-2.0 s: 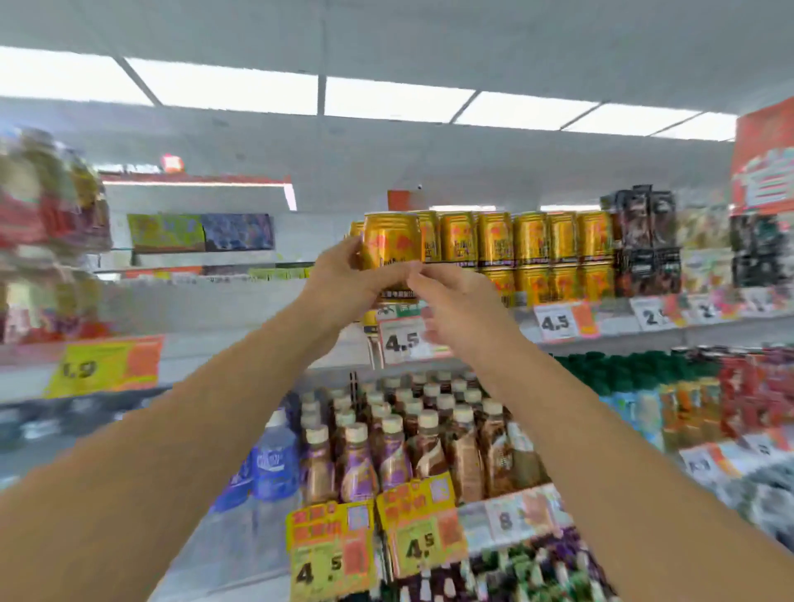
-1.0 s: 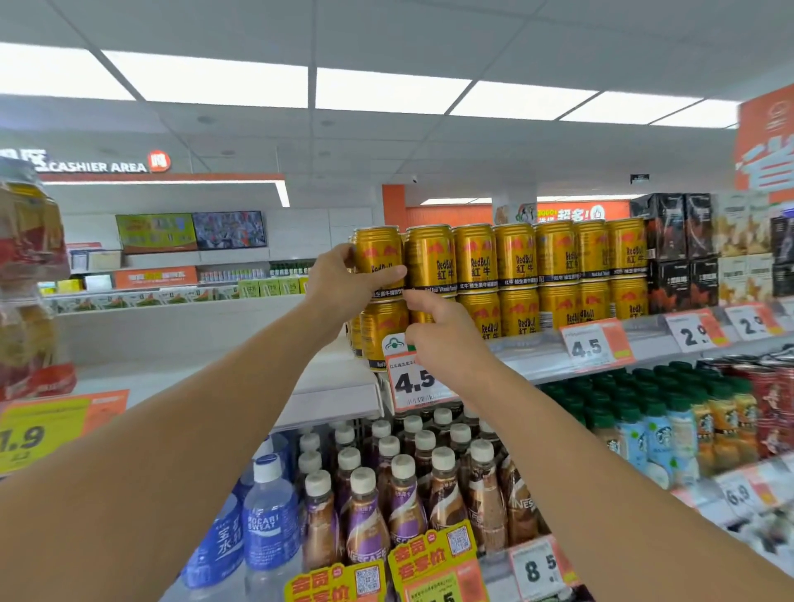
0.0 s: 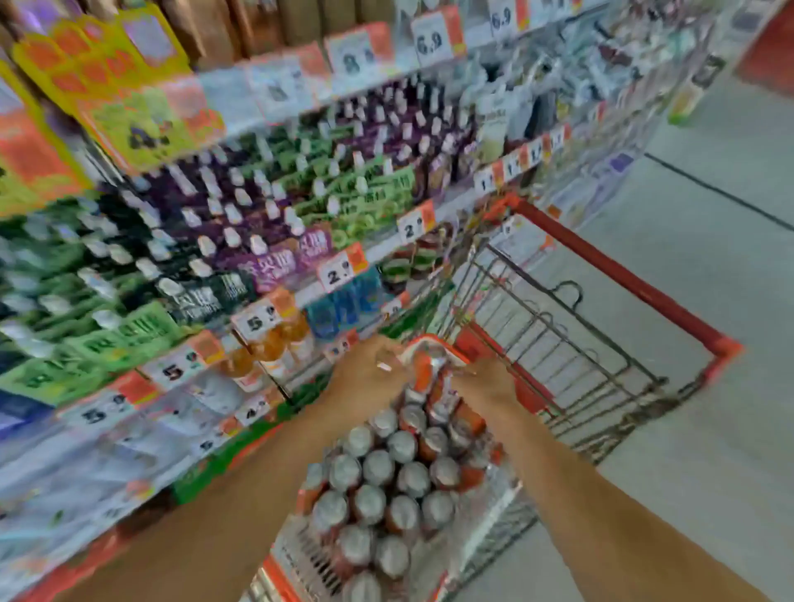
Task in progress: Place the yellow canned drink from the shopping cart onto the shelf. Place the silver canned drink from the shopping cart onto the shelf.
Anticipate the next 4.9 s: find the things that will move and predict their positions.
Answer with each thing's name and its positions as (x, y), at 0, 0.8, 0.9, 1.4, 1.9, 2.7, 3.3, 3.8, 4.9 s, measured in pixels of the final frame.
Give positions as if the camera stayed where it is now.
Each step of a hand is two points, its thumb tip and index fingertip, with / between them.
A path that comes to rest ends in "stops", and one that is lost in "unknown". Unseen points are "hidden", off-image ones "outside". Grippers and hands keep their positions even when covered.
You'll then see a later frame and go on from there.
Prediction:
left hand: (427, 366)/(409, 356) (410, 451)/(402, 442) (413, 440)/(405, 429) (36, 246)/outside unknown
right hand: (445, 375)/(456, 392) (494, 430)/(518, 435) (489, 426)/(514, 427) outside unknown

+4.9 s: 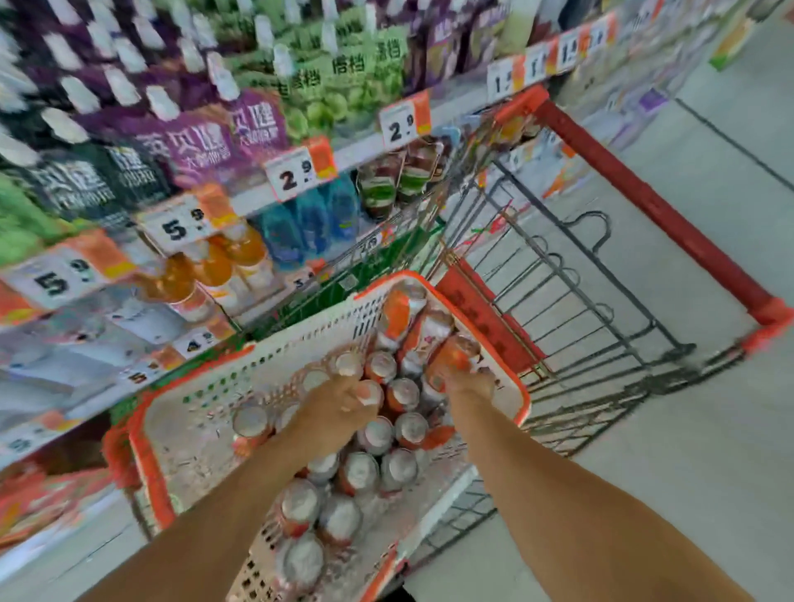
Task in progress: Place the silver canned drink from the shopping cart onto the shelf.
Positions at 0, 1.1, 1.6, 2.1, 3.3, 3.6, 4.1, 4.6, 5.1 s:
silver and orange can: (426, 341) (426, 341) (426, 341) (426, 341) (426, 341) (426, 341) (412, 331) hidden hidden

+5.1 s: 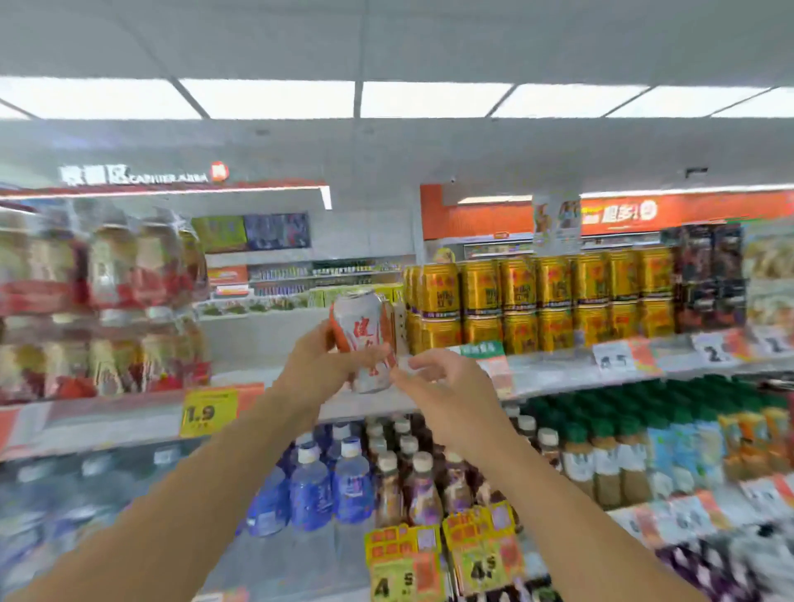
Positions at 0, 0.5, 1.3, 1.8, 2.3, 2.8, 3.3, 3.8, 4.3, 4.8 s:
silver and orange can: (363, 340) (374, 329) (379, 309) hidden hidden hidden (425, 409) hidden hidden hidden
silver and orange can: outside outside outside outside outside outside outside (381, 371) (357, 315) (364, 333)
left hand: (393, 356)/(371, 338) (393, 343)/(375, 335) (408, 319)/(369, 307) outside outside outside outside (408, 406)/(396, 377) (376, 342)/(362, 298) (377, 359)/(377, 339)
right hand: (391, 363)/(405, 361) (400, 356)/(404, 358) (432, 388)/(437, 388) outside outside outside outside (382, 377)/(387, 361) (382, 332)/(372, 325) (360, 329)/(371, 324)

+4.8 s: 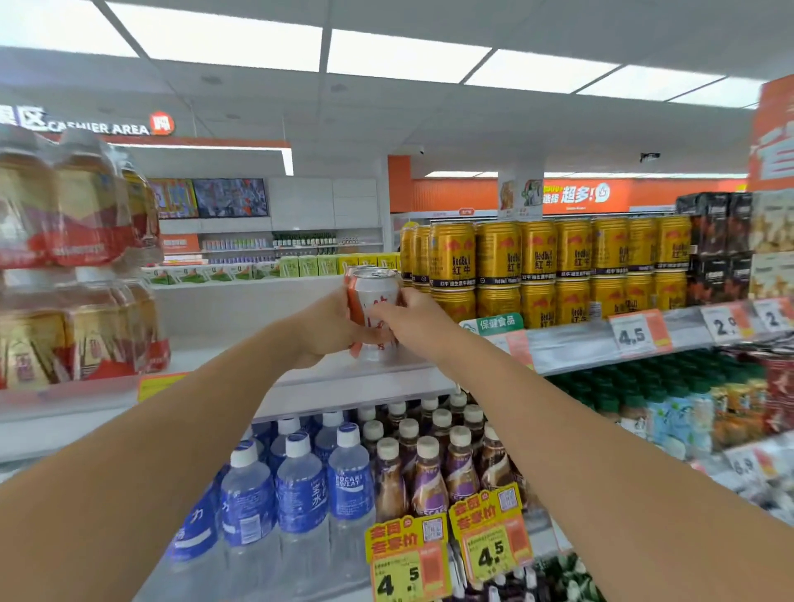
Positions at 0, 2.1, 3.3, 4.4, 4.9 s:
silver and orange can: hidden hidden outside (310, 309) (326, 302)
left hand: (388, 342)/(387, 318) outside outside (332, 318)/(317, 306) (345, 310)/(330, 306)
right hand: (367, 306)/(376, 300) outside outside (350, 351)/(348, 360) (373, 348)/(374, 357)

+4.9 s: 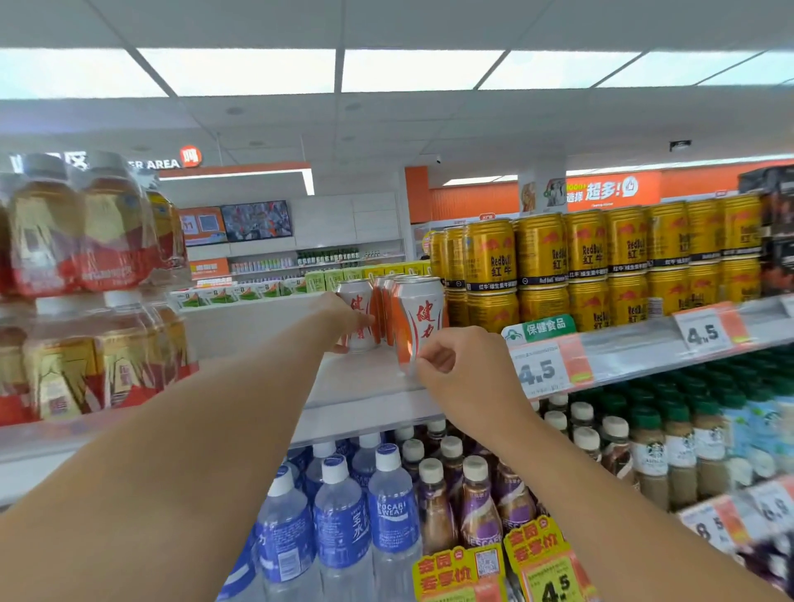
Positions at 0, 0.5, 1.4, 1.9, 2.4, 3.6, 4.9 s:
silver and orange can: (356, 314) (354, 311) hidden hidden hidden (427, 328) hidden
silver and orange can: hidden hidden hidden hidden outside (439, 443) (355, 317)
left hand: (376, 321)/(360, 318) (374, 319)/(356, 321) outside outside outside (504, 463)/(472, 438) (368, 329)/(356, 321)

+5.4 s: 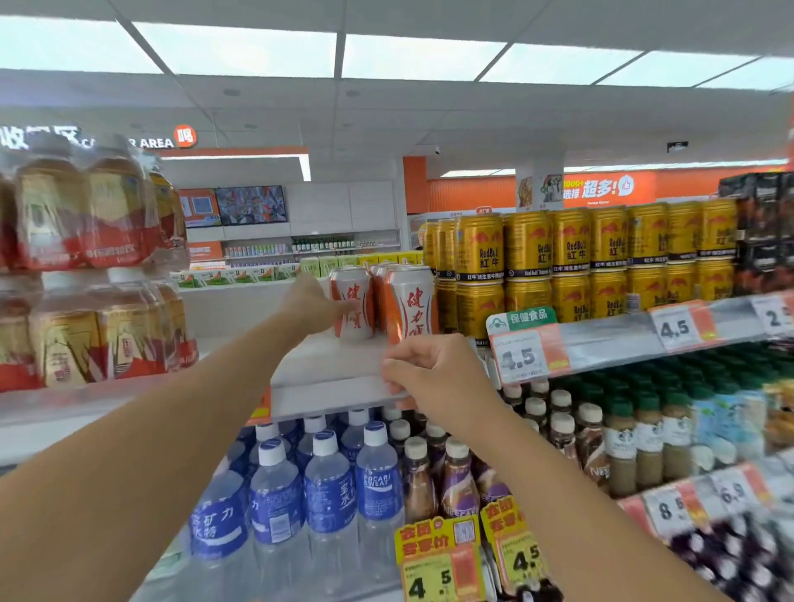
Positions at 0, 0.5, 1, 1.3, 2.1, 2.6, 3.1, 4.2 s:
silver and orange can: (352, 302) hidden hidden hidden (369, 321) (369, 321) hidden hidden
silver and orange can: hidden outside outside outside (426, 527) (339, 290) (359, 313) hidden
left hand: (357, 301)/(322, 288) outside outside outside (451, 552)/(382, 461) (368, 291)/(347, 288) (379, 326)/(365, 319) outside
right hand: (383, 364)/(378, 365) outside outside outside (372, 533)/(390, 403) (403, 394)/(407, 374) (424, 375)/(424, 359) outside

